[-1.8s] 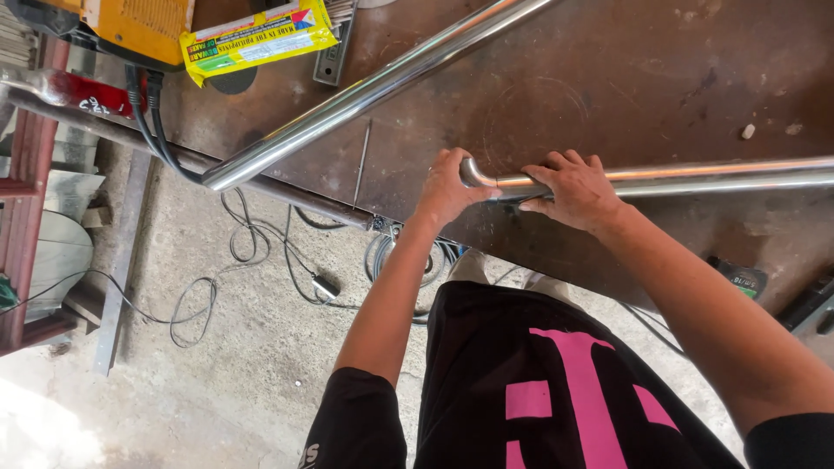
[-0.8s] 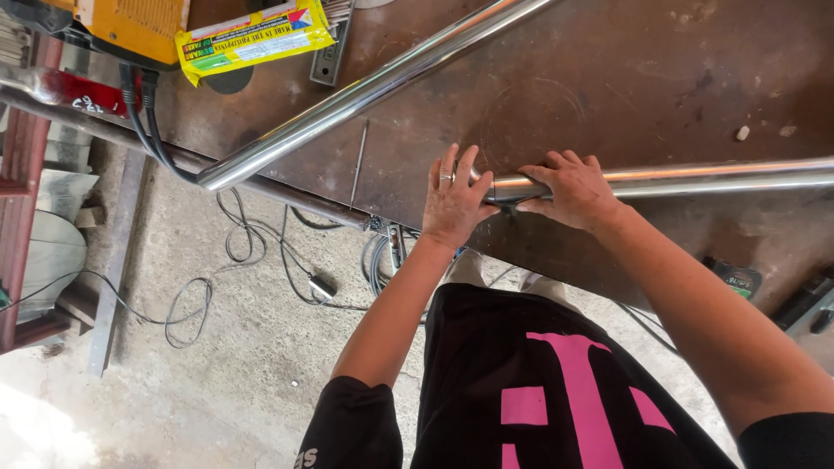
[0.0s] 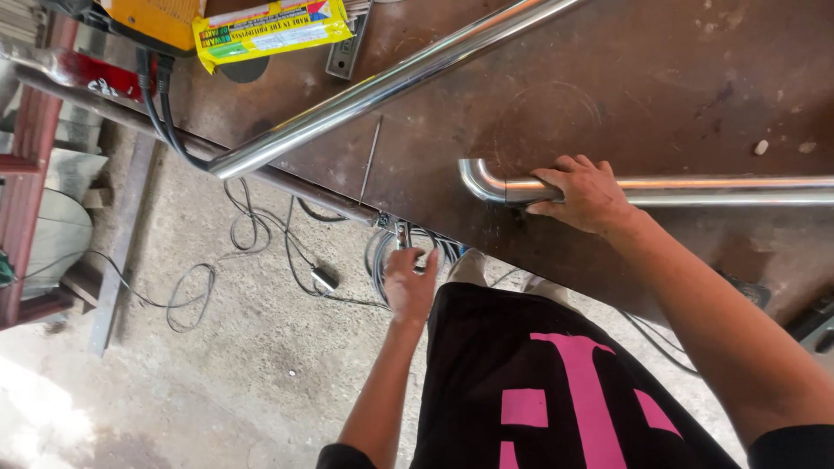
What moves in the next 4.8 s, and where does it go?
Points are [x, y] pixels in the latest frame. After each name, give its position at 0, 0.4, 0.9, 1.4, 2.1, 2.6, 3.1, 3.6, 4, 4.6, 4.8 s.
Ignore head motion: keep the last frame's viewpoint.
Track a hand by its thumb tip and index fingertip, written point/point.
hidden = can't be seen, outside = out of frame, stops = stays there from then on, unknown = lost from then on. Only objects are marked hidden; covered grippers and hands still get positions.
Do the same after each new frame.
stainless steel pipe with elbow end: [649, 191] [657, 191] [645, 201] [629, 235] [630, 252] [611, 249] [610, 250] [606, 251] stops
left hand: [438, 252]/[423, 255] [552, 239]/[541, 234] [558, 224]/[563, 207] [544, 232]/[524, 211] [530, 272]/[513, 240] [428, 209]/[408, 207] [431, 205]/[408, 197] [433, 205]/[418, 206] stops
right hand: [533, 211]/[536, 176] [541, 212]/[540, 172] [630, 213]/[624, 179] [565, 249]/[564, 214] [569, 262]/[566, 223] [483, 257]/[478, 218] [484, 258]/[475, 222] [474, 257]/[479, 221] [470, 258]/[474, 223] [461, 257]/[469, 223] [462, 258]/[468, 226]

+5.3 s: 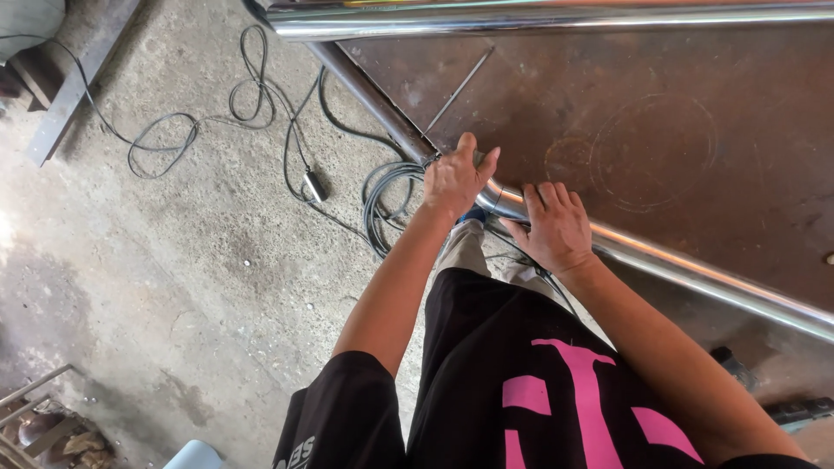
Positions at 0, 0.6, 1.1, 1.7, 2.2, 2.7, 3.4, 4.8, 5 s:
left hand: [499, 148]/[474, 142] [505, 158]/[471, 143] [507, 156]/[475, 152] [506, 155]/[477, 152] [506, 152]/[478, 151] [503, 150]/[477, 151] [507, 147]/[478, 148] [478, 164]/[472, 134] [469, 196]/[489, 169]
right hand: [507, 218]/[527, 185] [506, 218]/[523, 183] [498, 212]/[513, 181] stops

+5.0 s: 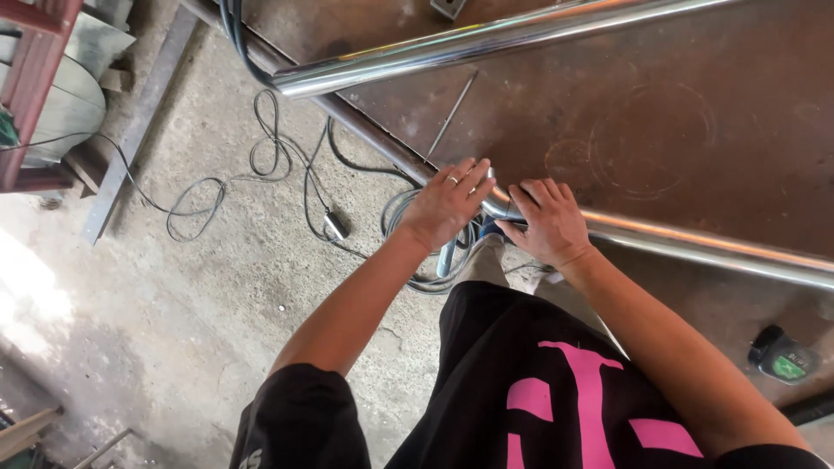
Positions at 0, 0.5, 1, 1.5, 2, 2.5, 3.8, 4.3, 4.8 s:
stainless steel pipe with elbow end: [652, 237] [662, 236] [669, 230] [648, 223] [662, 210] [652, 209] [667, 215] [660, 218] [652, 211]
left hand: [474, 204]/[491, 176] [470, 187]/[491, 158] [476, 190]/[498, 158] [493, 184]/[509, 162] [503, 192]/[508, 157] [513, 198]/[506, 153] [505, 199]/[523, 167] [504, 197]/[519, 165] [501, 196]/[515, 165]
right hand: [505, 218]/[512, 187] [511, 212]/[521, 179] [513, 208]/[520, 173] [515, 219]/[534, 183] [519, 219]/[528, 180] [521, 204]/[528, 171] [747, 312]/[758, 312] [629, 226]/[644, 187] [630, 220]/[646, 187]

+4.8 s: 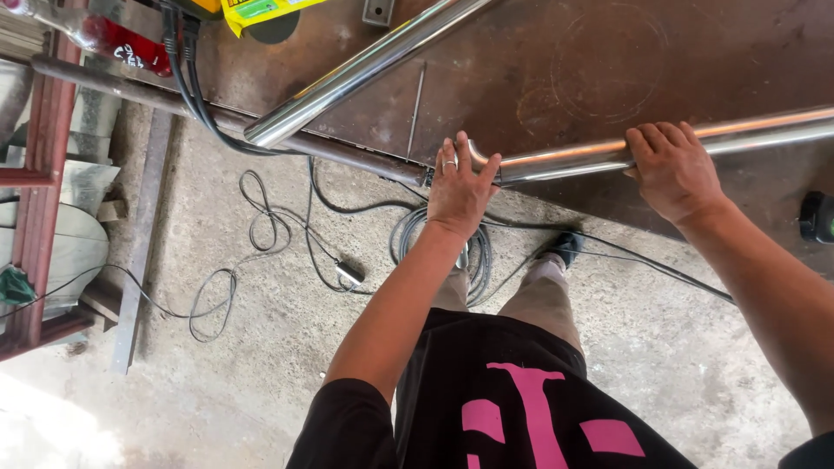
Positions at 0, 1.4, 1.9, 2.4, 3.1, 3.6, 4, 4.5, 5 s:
black welding electrode holder with rod: hidden hidden hidden [830, 330] [636, 376] [558, 330] [540, 320] [537, 311] [527, 312]
left hand: [493, 188]/[494, 155] [501, 185]/[496, 155] [503, 183]/[501, 154] [495, 182]/[480, 154] [467, 176]/[483, 158] [473, 182]/[482, 165] [474, 187]/[475, 171] stops
right hand: [628, 166]/[631, 128] [826, 181]/[820, 203] unknown

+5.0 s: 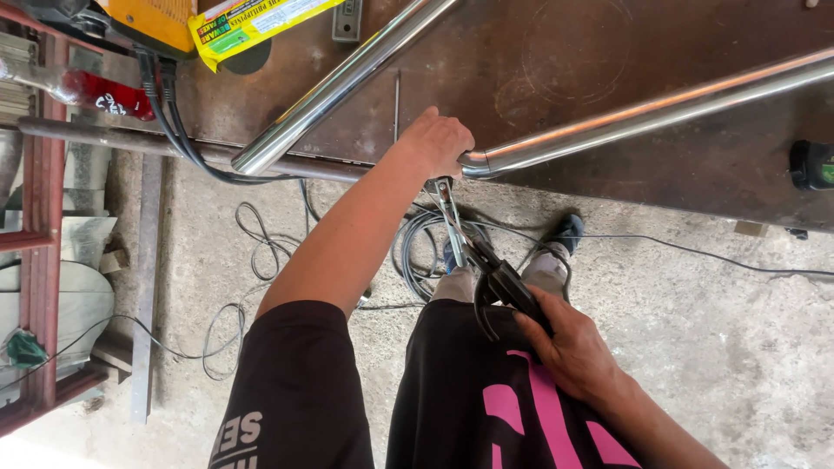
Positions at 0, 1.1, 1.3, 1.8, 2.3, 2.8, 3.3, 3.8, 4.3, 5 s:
black welding electrode holder with rod: [511, 289] [525, 312] [584, 341] [634, 364] [596, 354] stops
left hand: [452, 174]/[451, 161] [450, 183]/[462, 140] [458, 175]/[455, 131] [462, 151]/[448, 159] [465, 151]/[446, 160] [465, 153]/[444, 163] [465, 155]/[445, 162] [467, 155]/[448, 161] stops
right hand: [521, 323]/[519, 290] [542, 343]/[533, 307] [599, 381]/[586, 345] [634, 414]/[638, 375] [598, 400]/[613, 359] stops

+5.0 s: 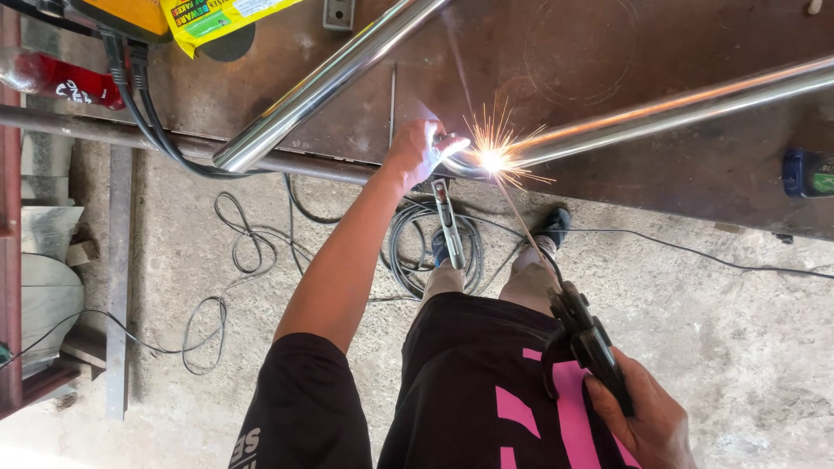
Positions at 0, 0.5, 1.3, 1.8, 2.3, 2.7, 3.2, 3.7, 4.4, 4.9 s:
black welding electrode holder with rod: [590, 343] [636, 324] [564, 320] [526, 290] [535, 309] [605, 345] [599, 336] [604, 335] stops
right hand: [593, 391]/[608, 348] [622, 377]/[618, 355] [575, 359]/[571, 326] [535, 324]/[530, 295] [552, 348]/[542, 321] [600, 391]/[609, 355] [595, 379]/[602, 345] [600, 382]/[604, 346] stops

